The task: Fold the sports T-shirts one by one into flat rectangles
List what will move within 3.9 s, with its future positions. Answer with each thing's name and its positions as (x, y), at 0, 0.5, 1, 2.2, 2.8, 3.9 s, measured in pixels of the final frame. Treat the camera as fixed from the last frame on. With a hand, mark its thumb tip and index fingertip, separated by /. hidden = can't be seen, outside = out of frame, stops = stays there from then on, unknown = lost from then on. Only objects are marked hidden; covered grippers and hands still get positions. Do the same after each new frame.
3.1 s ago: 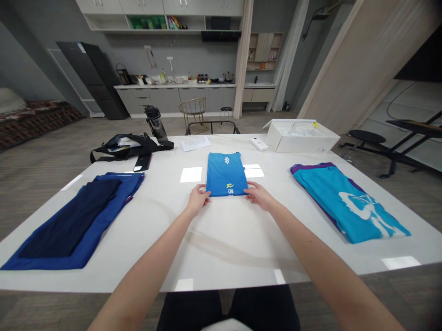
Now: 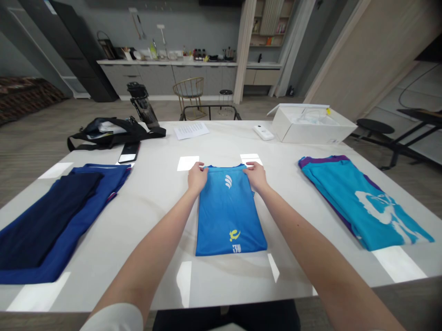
bright blue T-shirt with yellow and white logos: (229, 208) (229, 208) (229, 208) (228, 208) (229, 206) outside
left hand: (207, 168)/(205, 164) (202, 168)/(203, 161) (224, 178)/(220, 169) (212, 176)/(208, 168) (213, 169)/(211, 168) outside
right hand: (243, 170)/(245, 164) (248, 170)/(245, 165) (230, 174)/(235, 165) (236, 174)/(244, 168) (241, 171)/(241, 173) outside

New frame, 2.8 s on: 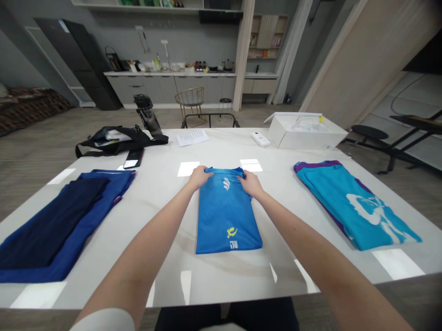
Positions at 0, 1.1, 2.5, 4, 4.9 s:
bright blue T-shirt with yellow and white logos: (227, 209) outside (365, 213) hidden hidden
navy T-shirt with patterned shoulders: (55, 221) hidden hidden (43, 221) (49, 205)
left hand: (213, 174)/(211, 173) outside (349, 197)/(339, 180) (78, 219)/(83, 212) (46, 216)/(60, 214)
right hand: (239, 176)/(239, 177) outside (351, 183)/(347, 178) (109, 206)/(110, 207) (87, 195)/(89, 198)

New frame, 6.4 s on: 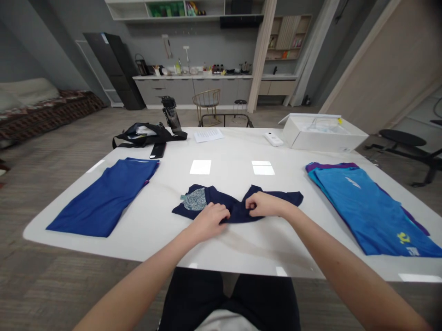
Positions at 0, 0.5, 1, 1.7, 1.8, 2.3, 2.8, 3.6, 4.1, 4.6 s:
navy T-shirt with patterned shoulders: (236, 206) (237, 221) (231, 222) (234, 219) (231, 217) (229, 216) (225, 199) (236, 200) (232, 173) (234, 176)
left hand: (227, 222)/(227, 222) (221, 208)/(221, 207) (190, 221)/(188, 224) (190, 198)/(192, 194) (185, 197)/(186, 192) (190, 193)/(185, 187) (171, 176)/(169, 173) (200, 175)/(196, 171) (204, 134)/(203, 131) (237, 174)/(238, 173)
right hand: (251, 216)/(249, 215) (227, 197)/(224, 199) (209, 209)/(206, 207) (208, 202)/(209, 202) (210, 197)/(212, 200) (199, 195)/(210, 193) (256, 169)/(256, 174) (248, 177)/(252, 175) (258, 139)/(260, 138) (242, 166)/(236, 165)

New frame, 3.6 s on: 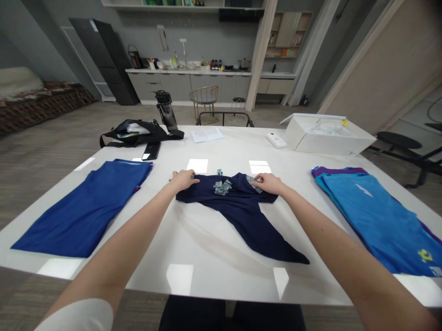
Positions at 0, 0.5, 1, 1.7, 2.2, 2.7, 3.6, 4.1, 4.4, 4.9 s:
navy T-shirt with patterned shoulders: (238, 208) (234, 181) (236, 185) (222, 182) (216, 191) (219, 205) (228, 211) (228, 211) (228, 214) (230, 218)
left hand: (198, 180)/(194, 176) (203, 135)/(202, 132) (240, 180)/(240, 179) (197, 202)/(203, 203) (196, 246)/(211, 231) (169, 264)/(179, 263) (190, 278)/(195, 273) (191, 282)/(193, 270) (202, 273)/(201, 268) (221, 210)/(221, 207)
right hand: (252, 182)/(255, 180) (262, 141)/(264, 140) (244, 171)/(237, 169) (236, 200)/(235, 200) (228, 213)/(212, 208) (279, 222)/(272, 223) (295, 257)/(302, 260) (305, 276)/(300, 267) (287, 282)/(282, 273) (250, 213)/(253, 215)

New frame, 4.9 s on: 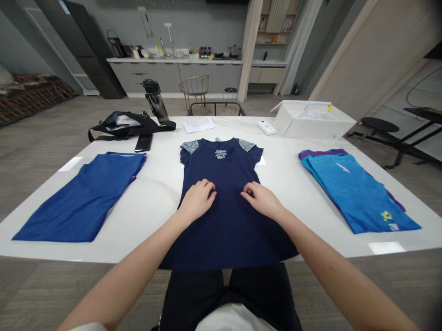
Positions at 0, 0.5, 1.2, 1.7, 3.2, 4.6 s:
navy T-shirt with patterned shoulders: (225, 200) (225, 200) (225, 191) (224, 194) (222, 182) (215, 206)
left hand: (215, 191)/(215, 190) (202, 156)/(199, 147) (197, 137)/(194, 139) (188, 137)/(184, 141) (222, 123)/(223, 127) (220, 160)/(224, 157)
right hand: (242, 192)/(244, 194) (242, 155)/(245, 150) (252, 146)/(258, 149) (259, 143)/(260, 144) (221, 121)/(224, 123) (227, 161)/(225, 159)

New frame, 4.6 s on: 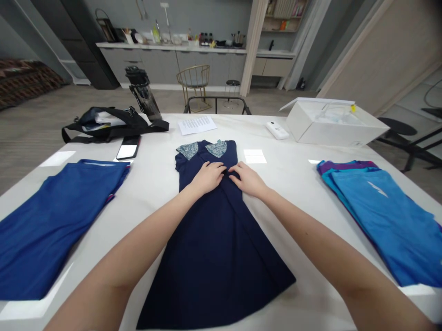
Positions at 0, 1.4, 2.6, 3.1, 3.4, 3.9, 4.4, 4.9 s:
navy T-shirt with patterned shoulders: (214, 234) (216, 234) (211, 230) (210, 232) (212, 227) (214, 210) stops
left hand: (222, 174)/(227, 170) (232, 315)/(250, 305) outside/(226, 326) (173, 193)/(173, 186) (182, 153)/(175, 151) (184, 147)/(178, 145) (176, 140)/(174, 144) (178, 149)/(171, 152)
right hand: (231, 176)/(228, 173) (281, 320)/(263, 305) outside/(264, 320) (204, 198)/(204, 200) (195, 151)/(193, 149) (190, 148)/(187, 145) (193, 140)/(189, 137) (189, 146)/(188, 144)

